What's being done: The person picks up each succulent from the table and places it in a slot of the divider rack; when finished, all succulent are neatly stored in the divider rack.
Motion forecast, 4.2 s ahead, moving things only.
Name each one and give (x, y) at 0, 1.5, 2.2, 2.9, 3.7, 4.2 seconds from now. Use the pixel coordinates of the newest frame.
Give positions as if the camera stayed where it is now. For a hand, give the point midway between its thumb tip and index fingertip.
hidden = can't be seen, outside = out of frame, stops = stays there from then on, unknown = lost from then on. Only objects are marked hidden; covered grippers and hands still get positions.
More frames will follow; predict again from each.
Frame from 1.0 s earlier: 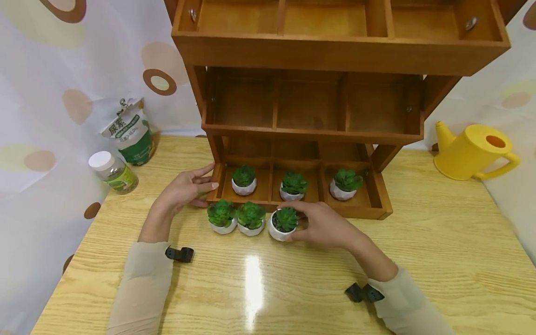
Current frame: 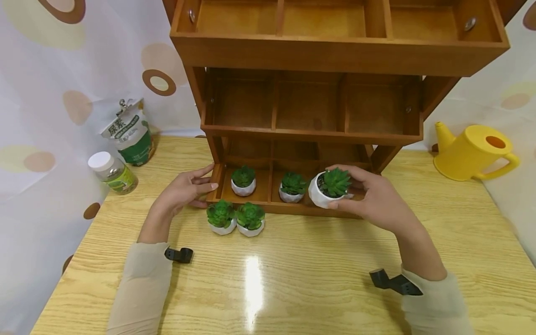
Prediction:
spiky succulent in white pot: (330, 187) (384, 147) (383, 111) (378, 108) (383, 117) (384, 117)
right hand: (331, 186) (385, 149) (384, 115) (379, 107) (390, 116) (417, 114)

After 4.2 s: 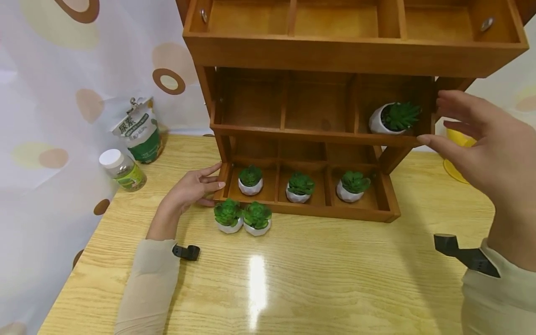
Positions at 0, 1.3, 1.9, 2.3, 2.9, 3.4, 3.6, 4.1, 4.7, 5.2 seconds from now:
rosette succulent in white pot: (257, 219) (257, 219) (257, 219) (257, 219) (257, 219) (256, 221) (255, 223) (255, 225) (260, 221) (286, 193)
right hand: (429, 116) (310, 197) (282, 214) (275, 214) (272, 214) (270, 216) (268, 218) (260, 224) (264, 220) (289, 194)

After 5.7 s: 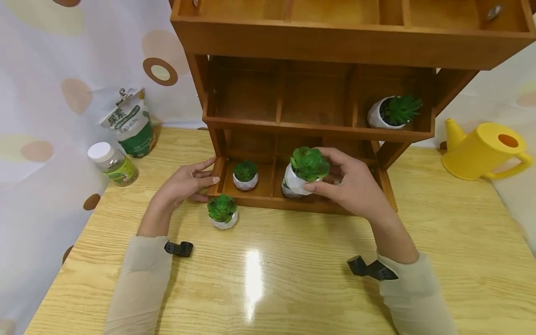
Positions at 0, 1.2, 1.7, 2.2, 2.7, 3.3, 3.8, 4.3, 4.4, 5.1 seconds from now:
rosette succulent in white pot: (306, 169) (332, 151) (327, 127) (319, 100) (311, 97) (315, 101) (316, 105) stops
right hand: (311, 171) (338, 152) (332, 128) (323, 103) (316, 100) (320, 102) (321, 104) (331, 123) (327, 129) (280, 165)

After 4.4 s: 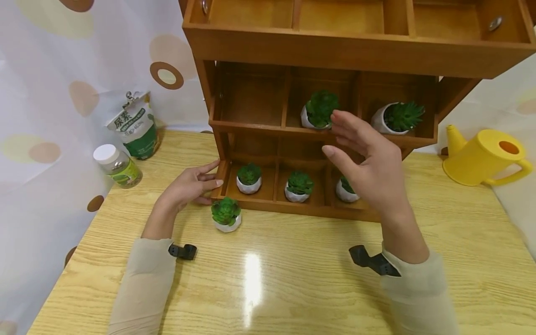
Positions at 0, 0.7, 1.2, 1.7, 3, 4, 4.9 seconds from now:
right hand: (332, 134) (284, 169) (259, 191) (250, 205) (240, 214) (229, 219) (232, 214)

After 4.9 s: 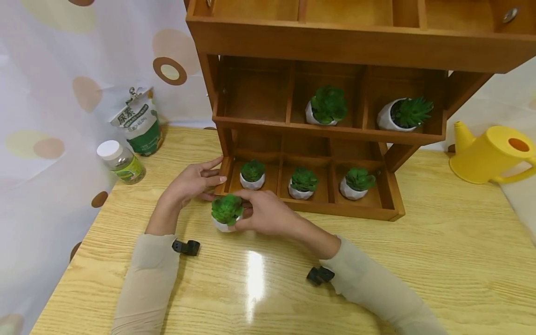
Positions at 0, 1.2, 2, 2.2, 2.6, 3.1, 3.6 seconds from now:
rosette succulent in white pot: (227, 212) (256, 172) (256, 112) (253, 97) (248, 85) (245, 93) (245, 96)
right hand: (236, 211) (266, 173) (268, 116) (264, 103) (259, 90) (258, 99) (262, 98)

